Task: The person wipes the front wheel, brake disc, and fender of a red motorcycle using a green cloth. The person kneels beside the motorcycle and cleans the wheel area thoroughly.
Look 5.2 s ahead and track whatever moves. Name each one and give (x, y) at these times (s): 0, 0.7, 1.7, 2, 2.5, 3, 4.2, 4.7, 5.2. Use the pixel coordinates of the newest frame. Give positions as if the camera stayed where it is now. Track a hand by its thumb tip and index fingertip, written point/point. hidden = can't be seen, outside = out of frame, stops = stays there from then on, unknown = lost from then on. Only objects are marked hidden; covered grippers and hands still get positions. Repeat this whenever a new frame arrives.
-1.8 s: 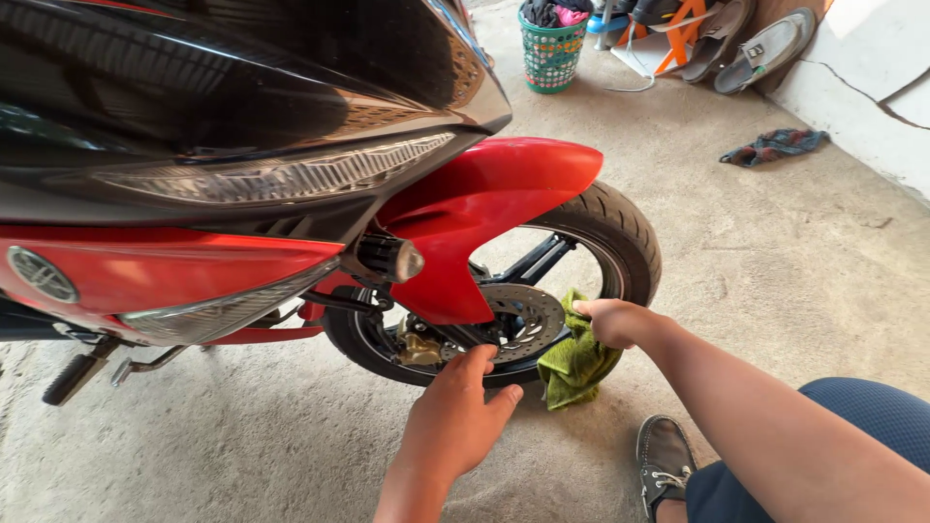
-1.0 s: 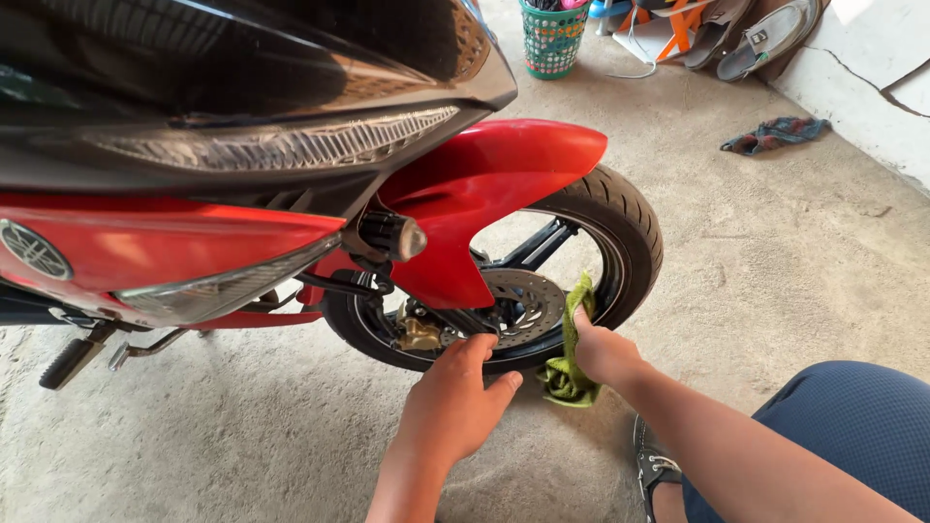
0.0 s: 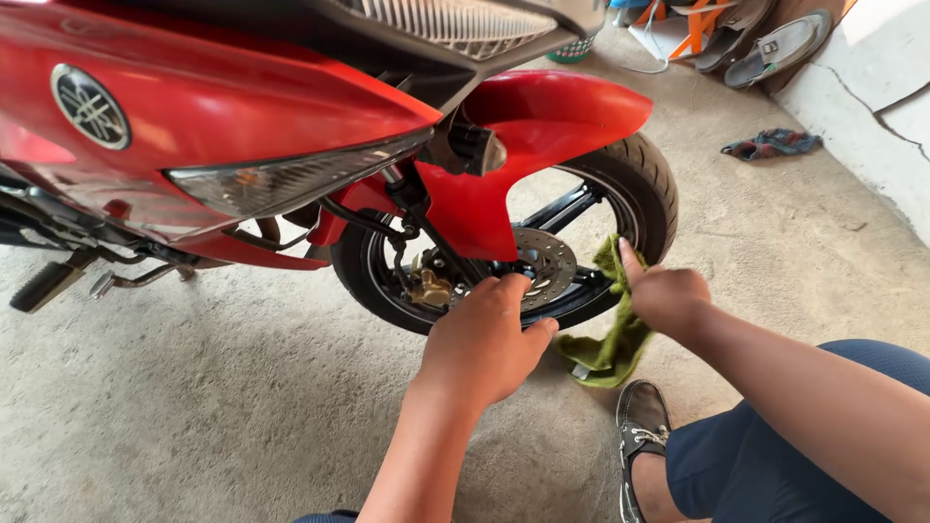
green cloth: (619, 331) (583, 334) (567, 326) (570, 337) (535, 333) (660, 216) (587, 248) (576, 321) (545, 341)
motorcycle front wheel with red fender: (503, 244) (503, 244) (503, 244) (503, 244) (503, 244) (503, 244) (503, 244) (501, 256) (510, 290)
left hand: (550, 327)/(519, 285) (522, 335)/(502, 312) (510, 351)/(497, 350) (514, 359)/(504, 363) (515, 323)/(526, 325) (664, 242)/(638, 215) (566, 283)/(563, 274) (544, 311)/(545, 308) (536, 342)/(521, 328)
right hand: (660, 299)/(621, 253) (608, 315)/(606, 269) (546, 340)/(551, 302) (520, 347)/(517, 311) (526, 354)/(540, 326) (649, 232)/(671, 222) (597, 265)/(592, 241) (591, 299)/(572, 285) (552, 350)/(547, 335)

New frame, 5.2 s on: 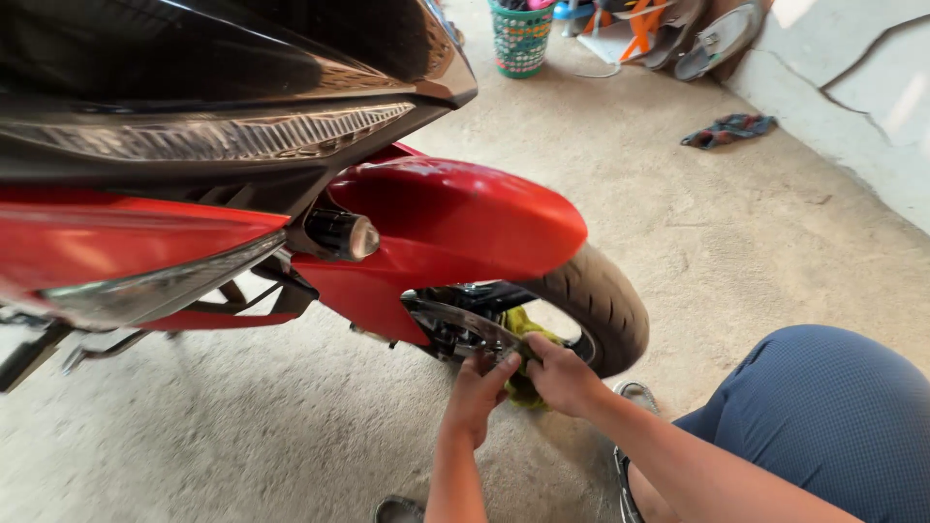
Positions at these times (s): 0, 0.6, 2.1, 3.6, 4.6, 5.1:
green cloth: (525, 356) hidden (489, 325) (622, 225) (591, 277) (584, 254)
small white plastic chair: hidden hidden hidden (725, 476) (655, 363) (640, 335)
motorcycle front wheel with red fender: (487, 308) (473, 346) (382, 343) stops
left hand: (513, 359)/(501, 345) (483, 389)/(479, 379) (532, 317)/(501, 285) (641, 247)/(615, 245) (589, 295)/(568, 293) (590, 259)/(572, 256)
right hand: (533, 364)/(527, 349) (498, 427)/(497, 424) (566, 329)/(549, 325) (638, 261)/(641, 262) (606, 322)/(605, 294) (608, 294)/(603, 283)

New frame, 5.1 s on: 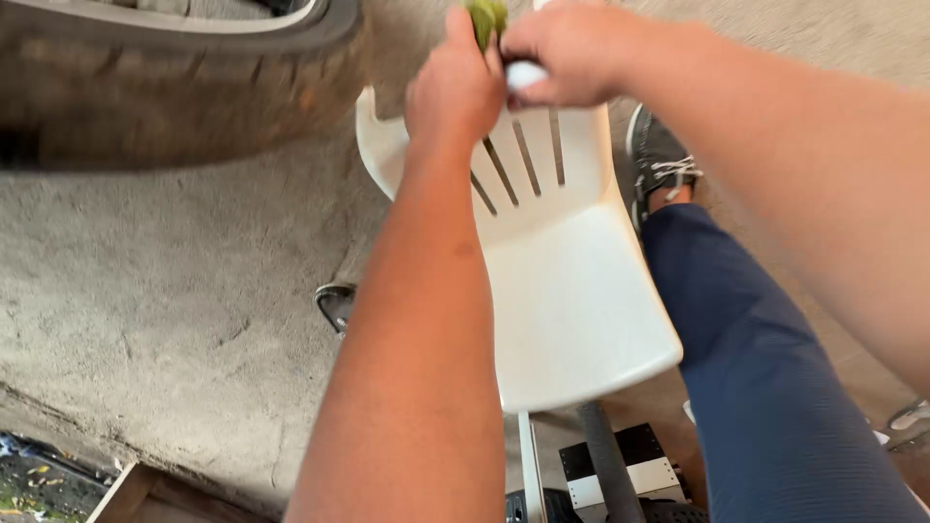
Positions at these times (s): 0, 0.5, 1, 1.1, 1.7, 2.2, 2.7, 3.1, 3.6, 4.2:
green cloth: (485, 20) (471, 30) (462, 4) (462, 13) (432, 62) (453, 122) (477, 165) (404, 221) (315, 326) (169, 417)
small white plastic chair: (535, 232) (526, 187) (537, 164) (546, 148) (587, 112) (645, 93) (694, 87) hidden hidden hidden
left hand: (493, 34)/(466, 26) (472, 35)/(451, 22) (476, 32)/(450, 29) (475, 32)/(447, 27) (468, 71)/(443, 78) (524, 117)/(508, 132) (499, 162)/(484, 185) (352, 267)/(311, 300) (260, 380)/(260, 386) outside/(48, 495)
right hand: (524, 104)/(524, 74) (501, 91)/(499, 65) (510, 63)/(505, 38) (511, 62)/(503, 42) (507, 73)/(482, 63) (560, 79)/(527, 87) (496, 143)/(450, 150) (295, 245)/(280, 264) (205, 323)/(197, 311) (91, 398)/(78, 389)

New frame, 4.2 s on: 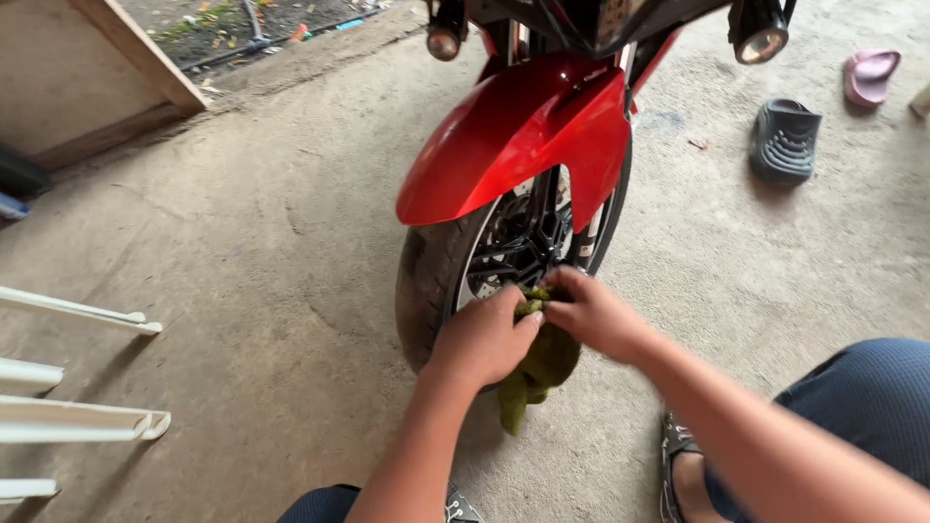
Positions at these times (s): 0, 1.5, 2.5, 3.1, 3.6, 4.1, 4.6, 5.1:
green cloth: (538, 356) (519, 310) (514, 316) (516, 325) (516, 323) (518, 298) (509, 336) (518, 355)
left hand: (534, 315)/(517, 309) (506, 274)/(497, 268) (505, 263)/(497, 268) (506, 268)/(498, 268) (501, 268)/(494, 268) (506, 268)/(497, 261) (464, 268)/(451, 246) (494, 287)/(488, 275)
right hand: (540, 310)/(537, 292) (526, 280)/(515, 263) (514, 277)/(510, 263) (511, 281)/(507, 268) (508, 279)/(506, 265) (523, 256)/(523, 237) (474, 285)/(470, 268) (514, 290)/(511, 262)

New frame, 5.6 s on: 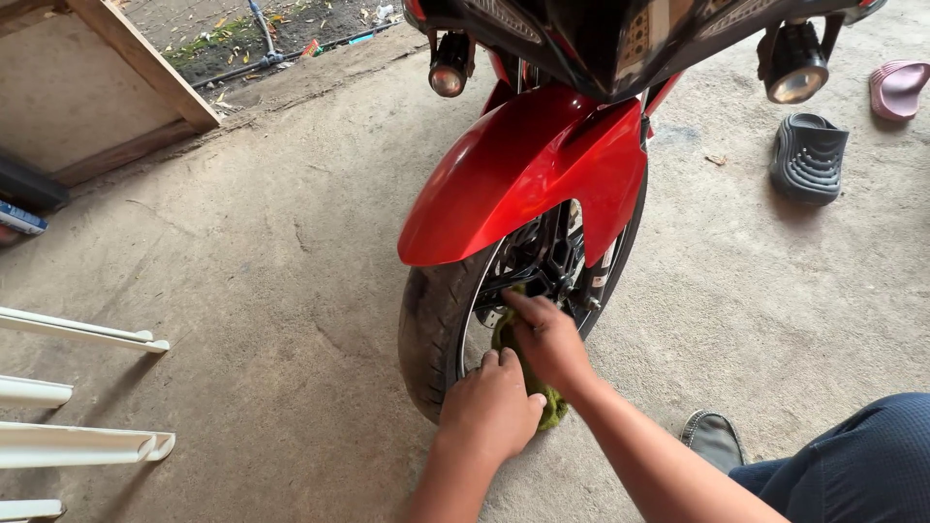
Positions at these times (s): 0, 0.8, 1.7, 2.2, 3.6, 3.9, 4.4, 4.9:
green cloth: (529, 375) (561, 337) (594, 314) (585, 315) (578, 351) (594, 335) (586, 324) (592, 308)
motorcycle front wheel with red fender: (523, 273) (507, 263) (497, 267) stops
left hand: (538, 402)/(500, 355) (472, 299)/(451, 285) (551, 354)/(531, 327) (548, 365)/(532, 338) (549, 368)/(533, 337) (553, 364)/(538, 331) (587, 331)/(571, 269) (613, 330)/(569, 237)
right hand: (520, 320)/(511, 289) (590, 278)/(591, 271) (615, 262)/(599, 248) (594, 282)/(593, 271) (587, 343)/(588, 332) (599, 303)/(583, 285) (591, 258)/(595, 244) (591, 250)/(591, 232)

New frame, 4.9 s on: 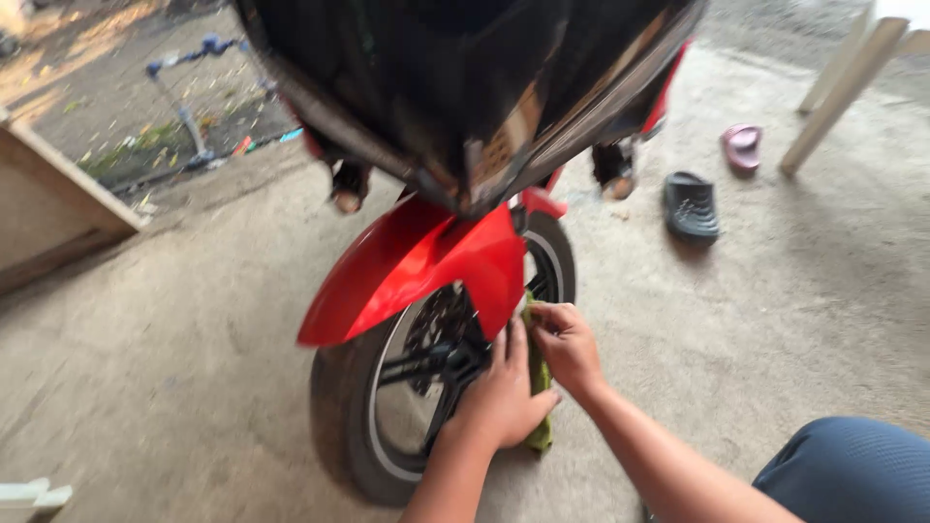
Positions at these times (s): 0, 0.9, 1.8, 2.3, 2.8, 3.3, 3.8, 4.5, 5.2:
green cloth: (539, 375) (532, 296) (526, 326) (531, 365) (528, 357) (515, 326) (480, 347) (460, 382) (521, 344)
left hand: (557, 396)/(507, 313) (537, 399)/(489, 325) (526, 399)/(495, 333) (522, 394)/(500, 351) (521, 362)/(486, 311) (523, 359)/(473, 300) (496, 380)/(468, 351) (502, 393)/(444, 330) (526, 464)/(484, 378)
right hand: (530, 319)/(528, 303) (531, 269)/(524, 245) (516, 291)/(494, 273) (531, 313)/(510, 307) (526, 310)/(511, 300) (508, 274)/(488, 252) (433, 301)/(406, 281) (370, 333)/(338, 336) (534, 317)/(525, 301)

